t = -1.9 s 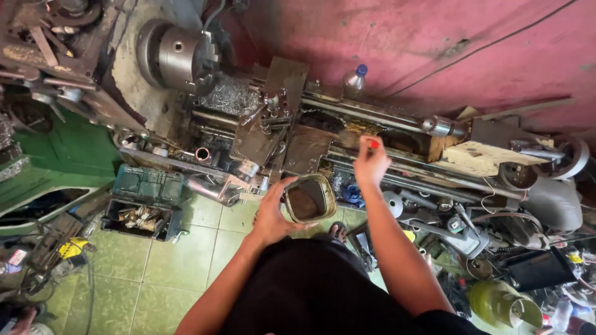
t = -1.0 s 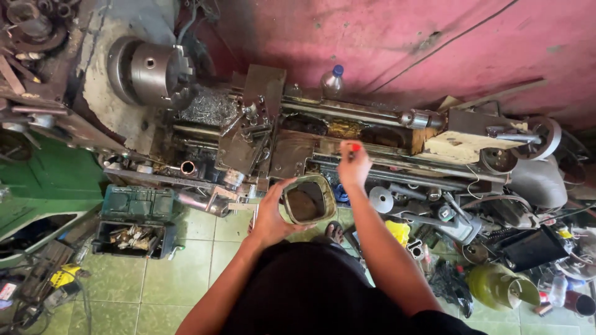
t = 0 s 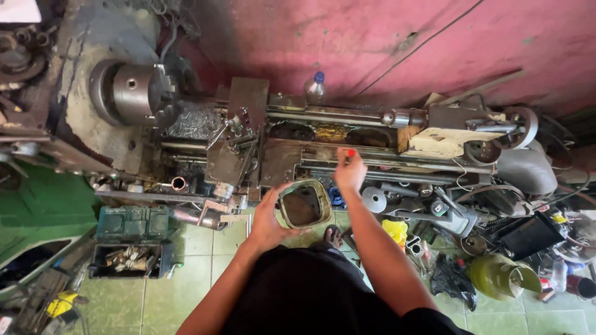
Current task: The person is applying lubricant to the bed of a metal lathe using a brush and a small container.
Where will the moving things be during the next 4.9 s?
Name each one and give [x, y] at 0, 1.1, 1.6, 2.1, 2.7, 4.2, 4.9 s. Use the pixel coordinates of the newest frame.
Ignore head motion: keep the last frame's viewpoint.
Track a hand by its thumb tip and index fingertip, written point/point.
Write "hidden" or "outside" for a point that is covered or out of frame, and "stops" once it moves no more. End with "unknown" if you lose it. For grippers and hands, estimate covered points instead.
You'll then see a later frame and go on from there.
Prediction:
small square plastic oil container: [304, 205] [315, 207] [313, 205] [310, 206] [306, 206] stops
red-tipped paintbrush: [339, 154] [412, 167] [421, 171] [382, 167] [411, 172] [348, 162] [387, 175]
left hand: [306, 234]/[291, 184] [319, 233]/[304, 185] [316, 234]/[300, 186] [314, 233]/[298, 185] [311, 235]/[293, 186] stops
right hand: [339, 152]/[339, 157] [416, 176]/[411, 173] [416, 179]/[411, 174] [383, 174]/[375, 167] [407, 182]/[403, 176] [349, 167]/[344, 162] [387, 181]/[383, 177]

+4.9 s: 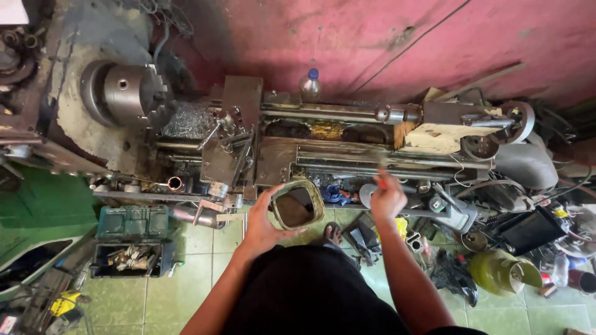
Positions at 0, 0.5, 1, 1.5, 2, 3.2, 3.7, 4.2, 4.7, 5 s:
small square plastic oil container: [297, 206] [298, 206] [298, 209] [294, 211] [289, 210] [314, 202] [319, 194] [324, 185] [323, 192] [322, 193]
red-tipped paintbrush: [382, 171] [382, 165] [399, 168] [347, 161] [410, 163] hidden hidden hidden hidden hidden
left hand: [303, 233]/[283, 186] [302, 235]/[284, 186] [301, 235]/[283, 189] [298, 238]/[280, 190] [294, 238]/[274, 190] [321, 227]/[298, 183] [326, 217]/[302, 178] [330, 209]/[308, 169] [331, 214]/[308, 176] [329, 213]/[305, 178]
right hand: [381, 177]/[377, 174] [382, 174]/[378, 169] [394, 170]/[394, 168] [350, 165]/[341, 157] [417, 178]/[413, 182] [388, 191]/[386, 186] [391, 179]/[394, 178] [387, 177]/[389, 180] [383, 178]/[388, 181] [382, 175]/[385, 175]

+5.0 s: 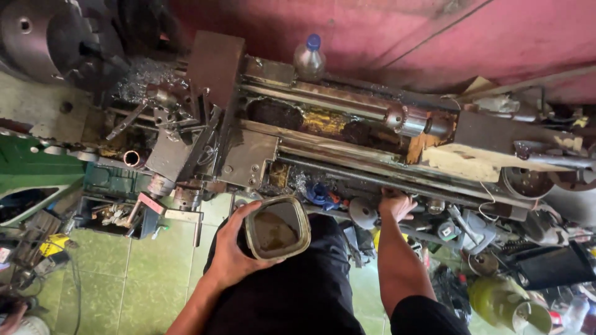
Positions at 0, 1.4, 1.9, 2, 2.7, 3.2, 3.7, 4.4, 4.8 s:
small square plastic oil container: [277, 228] [217, 261] [200, 260] [196, 256] [202, 242] [204, 231] [227, 224] [226, 242] [219, 244]
red-tipped paintbrush: hidden [361, 206] [353, 196] [345, 195] [337, 194] [307, 192] [273, 239] [306, 225] [326, 203]
left hand: [281, 258]/[258, 203] [217, 303]/[197, 229] [202, 304]/[181, 224] [197, 298]/[174, 221] [203, 286]/[179, 209] [212, 270]/[183, 203] [230, 259]/[203, 202] [230, 276]/[207, 217] [221, 277]/[200, 219]
right hand: [383, 188]/[388, 188] [362, 229]/[365, 229] [353, 212]/[357, 216] [347, 210]/[352, 213] [339, 219]/[340, 221] [313, 212]/[313, 210] [283, 239]/[287, 238] [327, 226]/[323, 226] [349, 204]/[342, 197]

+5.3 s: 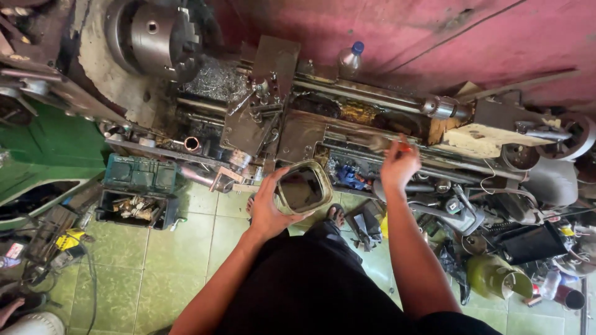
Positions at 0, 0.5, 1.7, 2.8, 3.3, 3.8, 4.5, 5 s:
small square plastic oil container: [303, 188] [299, 186] [290, 188] [296, 186] [292, 187] [291, 204] [317, 206] [319, 209]
red-tipped paintbrush: [391, 146] [342, 143] [339, 147] [340, 149] [335, 152] [332, 158] stops
left hand: [305, 215]/[287, 169] [301, 214]/[282, 167] [297, 214]/[273, 168] [302, 213]/[279, 167] [300, 213]/[274, 167] [299, 231]/[272, 184] [329, 233]/[298, 189] [332, 234]/[300, 191]
right hand: [390, 140]/[393, 147] [344, 136]/[344, 133] [340, 141]/[338, 142] [340, 145]/[338, 146] [339, 151]/[337, 153] [332, 151]/[335, 154] [342, 157]/[341, 160] [340, 155]/[339, 159]

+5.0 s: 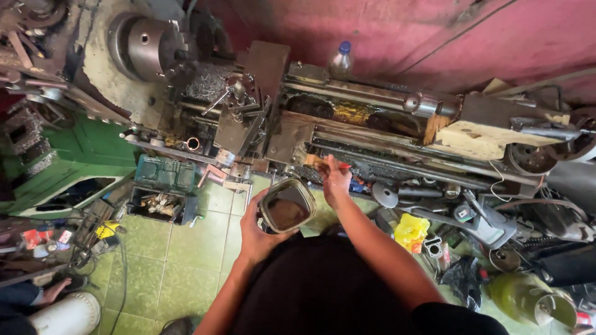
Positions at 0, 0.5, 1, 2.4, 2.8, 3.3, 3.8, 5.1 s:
small square plastic oil container: [287, 207] [284, 200] [280, 198] [260, 198] [255, 197] [254, 188] [248, 187] [236, 189]
red-tipped paintbrush: [319, 162] [328, 161] [345, 149] [304, 118] [305, 116] [300, 140] [290, 143] [293, 175]
left hand: [299, 232]/[269, 188] [294, 227]/[265, 182] [290, 226]/[262, 180] [272, 223]/[242, 180] [267, 222]/[237, 180] [262, 214]/[237, 168] [254, 213]/[231, 166] [243, 214]/[219, 168]
right hand: [329, 156]/[329, 160] [345, 158]/[347, 162] [361, 150]/[365, 158] [300, 111]/[305, 119] [300, 113]/[303, 118] [295, 141]/[297, 143] [285, 140]/[288, 144] [292, 179]/[290, 185]

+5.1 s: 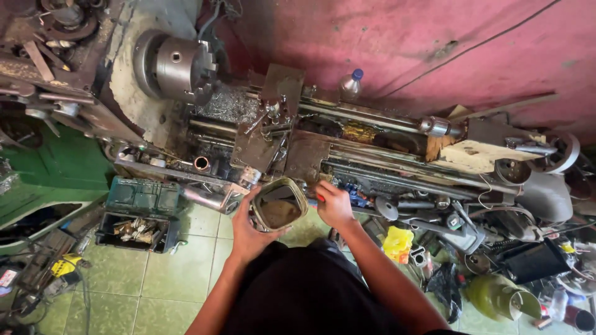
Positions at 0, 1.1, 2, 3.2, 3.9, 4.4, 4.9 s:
small square plastic oil container: [278, 205] [275, 217] [273, 216] [278, 206] [272, 208] [278, 209] [281, 209]
red-tipped paintbrush: [320, 190] [301, 166] [314, 147] [336, 151] [308, 170] [325, 165] [345, 138]
left hand: [287, 229]/[259, 184] [288, 240]/[258, 197] [285, 241]/[255, 199] [290, 230]/[259, 187] [286, 231]/[255, 194] [291, 235]/[259, 195] [293, 232]/[264, 191]
right hand: [319, 194]/[319, 200] [296, 168]/[296, 172] [308, 143]/[313, 148] [333, 145]/[336, 150] [306, 166]/[307, 169] [327, 162]/[327, 163] [350, 133]/[345, 136]

